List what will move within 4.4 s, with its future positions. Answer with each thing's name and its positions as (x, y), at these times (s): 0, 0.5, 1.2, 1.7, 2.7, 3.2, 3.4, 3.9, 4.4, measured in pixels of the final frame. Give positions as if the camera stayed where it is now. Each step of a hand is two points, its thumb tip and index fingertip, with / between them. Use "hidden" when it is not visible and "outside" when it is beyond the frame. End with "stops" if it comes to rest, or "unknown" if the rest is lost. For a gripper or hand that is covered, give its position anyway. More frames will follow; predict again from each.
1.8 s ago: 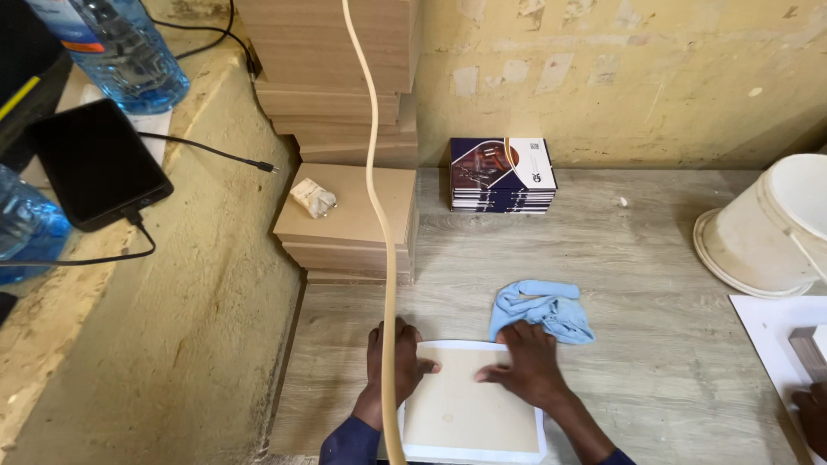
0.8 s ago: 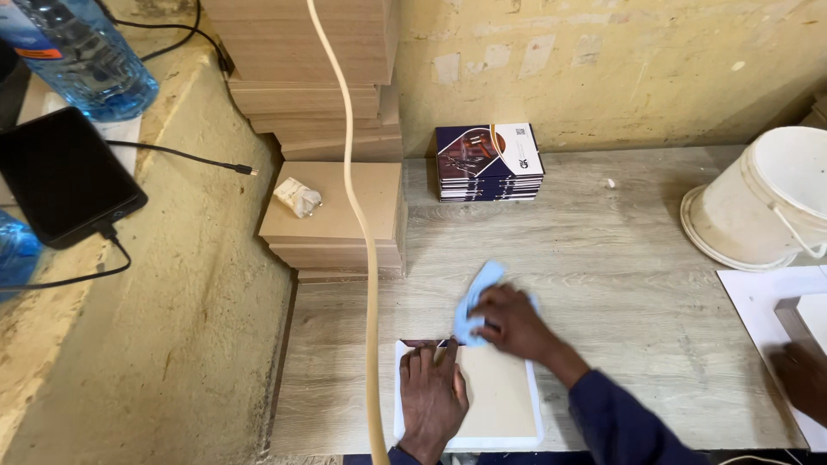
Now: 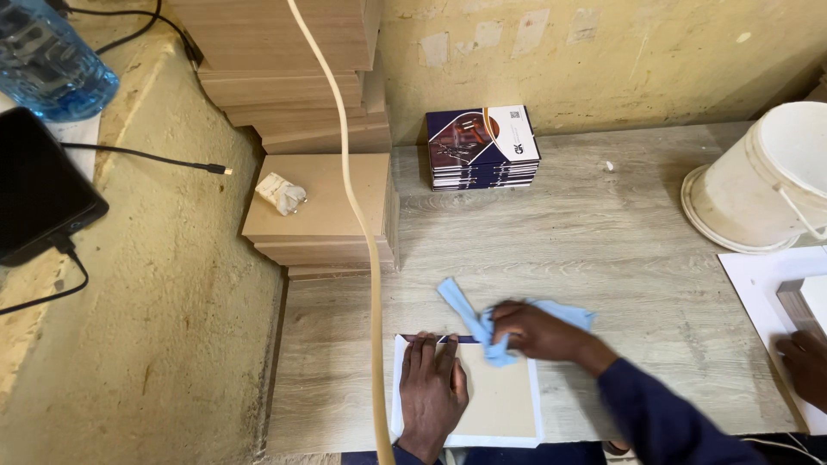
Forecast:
cardboard book cover with navy and white paper edges: (473, 390) (473, 389) (472, 387) (458, 397) (466, 441) (477, 383) (478, 377) (472, 386) (480, 386)
light blue cloth: (496, 331) (525, 321) (424, 316) (519, 345) (553, 263) stops
left hand: (456, 370)/(456, 342) (455, 374)/(456, 343) (455, 379)/(454, 357) (491, 456)/(484, 444) (438, 428)/(439, 409) (436, 352)/(409, 354) (437, 342)/(410, 348) (451, 383)/(442, 350) (458, 373)/(453, 344)
right hand: (500, 347)/(495, 354) (520, 348)/(512, 347) (425, 343)/(417, 340) (538, 355)/(508, 366) (511, 413)/(505, 398) (518, 353)/(518, 347) (509, 354)/(520, 336) (462, 371)/(469, 356) (470, 374)/(492, 348)

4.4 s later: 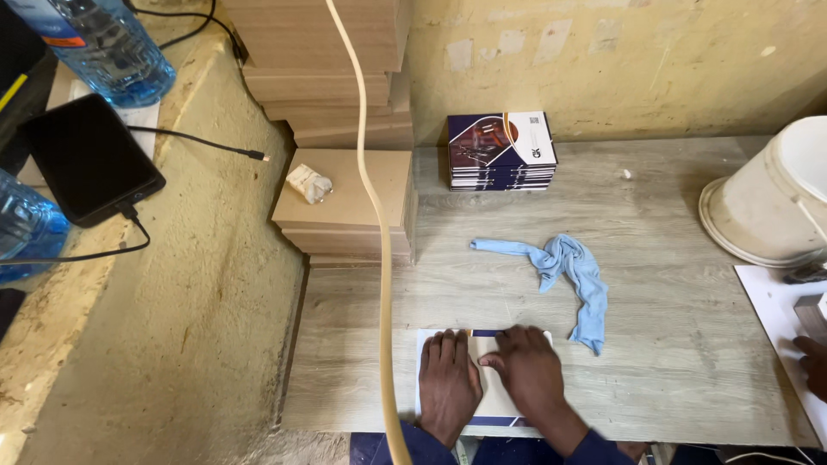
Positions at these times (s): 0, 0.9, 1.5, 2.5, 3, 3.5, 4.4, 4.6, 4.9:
cardboard book cover with navy and white paper edges: (488, 380) (492, 379) (492, 381) (494, 379) (488, 378) (481, 413) (465, 417) (466, 422) (462, 426)
light blue cloth: (569, 266) (550, 319) (481, 329) (476, 331) (549, 271) (553, 277) stops
left hand: (468, 366)/(464, 337) (471, 370)/(470, 340) (471, 372)/(469, 342) (473, 375)/(472, 359) (497, 457)/(511, 456) (471, 440)/(456, 458) (419, 371)/(421, 371) (421, 374)/(419, 367) (413, 374)/(414, 368)
right hand: (479, 369)/(502, 345) (546, 342)/(548, 338) (490, 361)/(487, 362) (444, 330)/(435, 330) (510, 310)/(496, 298) (516, 348)/(493, 341) (506, 364)/(506, 349) (499, 367)/(503, 355) (512, 372)/(500, 361)

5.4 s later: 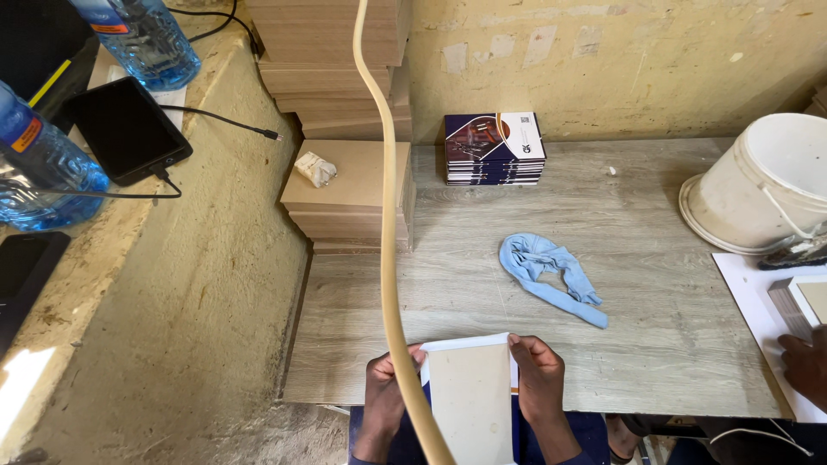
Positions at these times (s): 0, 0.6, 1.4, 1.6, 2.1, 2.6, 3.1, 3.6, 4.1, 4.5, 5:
cardboard book cover with navy and white paper edges: (470, 402) (476, 398) (480, 387) (469, 372) (477, 371) (477, 370) (476, 371) (466, 390) (472, 382) (471, 394) (460, 392)
light blue cloth: (544, 261) (544, 261) (544, 261) (544, 261) (544, 261) (536, 291) (485, 285) (469, 256) stops
left hand: (425, 362)/(429, 356) (428, 361)/(429, 361) (439, 324)/(451, 322) (427, 317)/(437, 323) (458, 343)/(463, 310) (460, 341)/(461, 315) (460, 346)/(462, 338) unknown
right hand: (513, 347)/(509, 354) (525, 349)/(520, 355) (513, 329)/(511, 329) (478, 334)/(500, 315) (484, 343)/(491, 355) (511, 323)/(510, 330) (454, 312)/(455, 319) (442, 362)/(450, 334) (498, 324)/(499, 343) (501, 347)/(498, 338) (499, 348)/(496, 345)

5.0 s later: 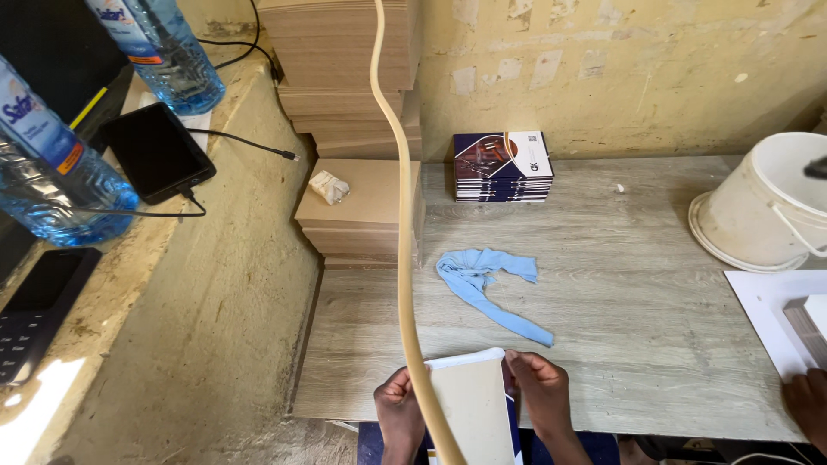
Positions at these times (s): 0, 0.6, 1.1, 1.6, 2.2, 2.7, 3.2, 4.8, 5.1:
cardboard book cover with navy and white paper edges: (469, 412) (470, 418) (475, 417) (481, 415) (465, 409) (479, 398) (477, 399) (467, 403) (442, 391)
light blue cloth: (477, 275) (477, 275) (477, 275) (477, 275) (477, 275) (477, 275) (483, 271) (501, 324) (507, 331)
left hand: (429, 376)/(436, 385) (430, 377)/(434, 383) (433, 385)/(438, 389) (439, 379)/(443, 390) (428, 359)/(434, 358) (442, 353)/(453, 338) (470, 370)/(468, 344) (433, 461)/(441, 443) (407, 448)/(410, 435)
right hand: (509, 367)/(506, 364) (516, 377)/(517, 380) (521, 369)/(521, 368) (529, 367)/(530, 368) (504, 360)/(493, 365) (479, 361)/(494, 342) (476, 313)/(471, 307) (559, 393)/(553, 383) (583, 365)/(572, 357)

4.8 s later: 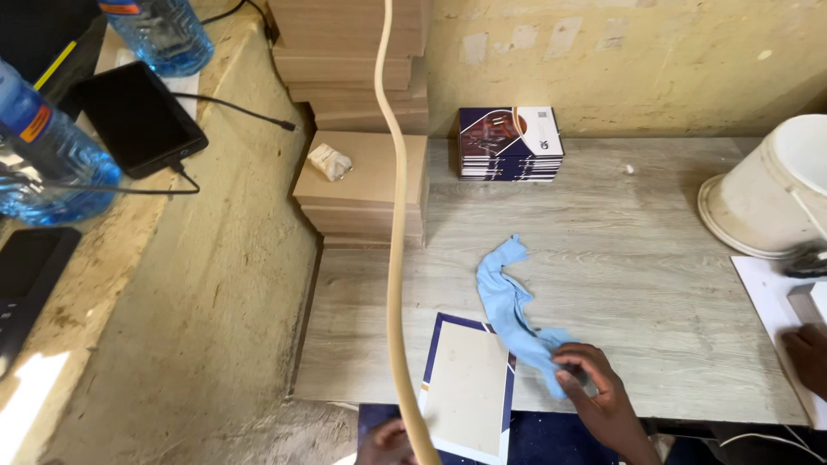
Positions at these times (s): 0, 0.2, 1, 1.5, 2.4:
cardboard book cover with navy and white paper edges: (467, 387) (440, 376) (446, 310) (440, 348) (464, 393)
left hand: (433, 445)/(440, 427) (405, 432)/(408, 420) (418, 384)/(430, 386) (375, 314)/(394, 325) (434, 344)/(411, 385)
right hand: (560, 378)/(553, 368) (583, 349)/(571, 342) (491, 379)/(476, 383) (484, 403)/(469, 414) (516, 333)/(522, 365)

